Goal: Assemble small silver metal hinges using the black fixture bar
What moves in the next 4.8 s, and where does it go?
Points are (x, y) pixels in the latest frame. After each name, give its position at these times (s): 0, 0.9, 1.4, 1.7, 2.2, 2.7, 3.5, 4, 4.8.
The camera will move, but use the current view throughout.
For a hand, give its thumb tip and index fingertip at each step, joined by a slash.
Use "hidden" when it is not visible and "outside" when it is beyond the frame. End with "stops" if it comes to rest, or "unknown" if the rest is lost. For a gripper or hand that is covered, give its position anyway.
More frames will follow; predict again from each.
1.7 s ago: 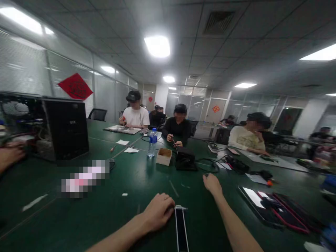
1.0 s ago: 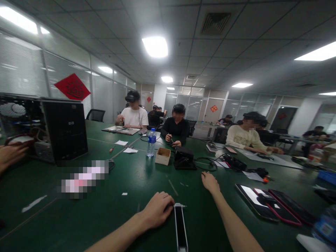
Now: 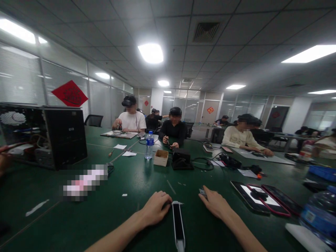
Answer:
right hand: (200, 194)/(202, 187) (216, 198)/(211, 192) (218, 196)/(217, 198) (219, 195)/(217, 197) (220, 196)/(217, 195) (221, 196)/(218, 191) (187, 201)/(184, 202) (186, 204)/(183, 204) (205, 188)/(207, 187)

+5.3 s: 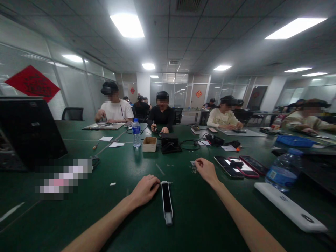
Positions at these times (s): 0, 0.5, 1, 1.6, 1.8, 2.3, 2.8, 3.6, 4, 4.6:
small silver metal hinge plate: (193, 163) (202, 168) hidden hidden hidden (202, 169) stops
right hand: (197, 162)/(195, 163) (205, 165)/(204, 166) (198, 169)/(197, 170) (199, 168)/(196, 165) (191, 170)/(187, 166) (175, 182)/(171, 181) (175, 185)/(170, 181) (172, 183)/(170, 182) stops

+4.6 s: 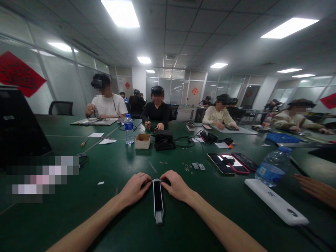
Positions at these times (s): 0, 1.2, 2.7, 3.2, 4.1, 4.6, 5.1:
right hand: (162, 183)/(160, 181) (191, 168)/(189, 169) (166, 180)/(162, 180) (163, 182)/(161, 181) (201, 155)/(206, 150) (203, 155)/(211, 153) (202, 154)/(210, 153)

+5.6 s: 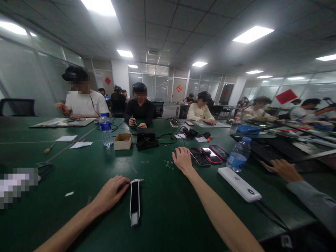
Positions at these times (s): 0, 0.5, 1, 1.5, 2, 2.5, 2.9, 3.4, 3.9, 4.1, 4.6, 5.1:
right hand: (173, 152)/(175, 150) (168, 159)/(168, 160) (167, 160)/(168, 161) (168, 158)/(168, 159) (171, 158)/(169, 159) (173, 161)/(172, 162) (172, 163)/(172, 164) (162, 164)/(162, 167) (144, 182)/(143, 183) (144, 183)/(143, 184) (143, 183)/(141, 183) (142, 186)/(139, 182)

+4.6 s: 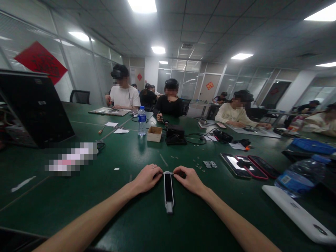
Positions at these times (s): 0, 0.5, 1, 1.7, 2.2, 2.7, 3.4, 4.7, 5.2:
right hand: (175, 175)/(173, 175) (174, 177)/(171, 173) (174, 177)/(172, 173) (174, 176)/(172, 174) (178, 169)/(178, 167) (201, 166)/(200, 166) (200, 168)/(199, 167) (190, 167)/(185, 164) (168, 177)/(169, 174)

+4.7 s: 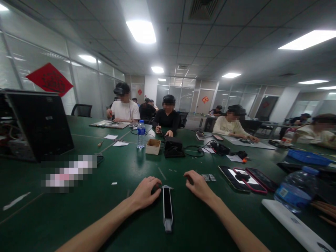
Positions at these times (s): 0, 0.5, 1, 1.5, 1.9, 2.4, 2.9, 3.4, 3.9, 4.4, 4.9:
left hand: (160, 190)/(161, 187) (165, 192)/(168, 191) (161, 191)/(163, 191) (161, 193)/(167, 190) (161, 194)/(166, 190) (166, 196)/(170, 190) (164, 191)/(167, 190) (159, 188)/(161, 187) (158, 190)/(160, 189) (162, 189)/(164, 189) (161, 190)/(163, 183)
right hand: (188, 181)/(183, 178) (167, 192)/(167, 188) (168, 190)/(169, 188) (178, 189)/(171, 188) (173, 196)/(167, 196) (171, 191)/(167, 192) (169, 193)/(165, 194) (175, 187)/(170, 187) (178, 189)/(174, 191) (177, 190)/(173, 192) (176, 183)/(173, 181)

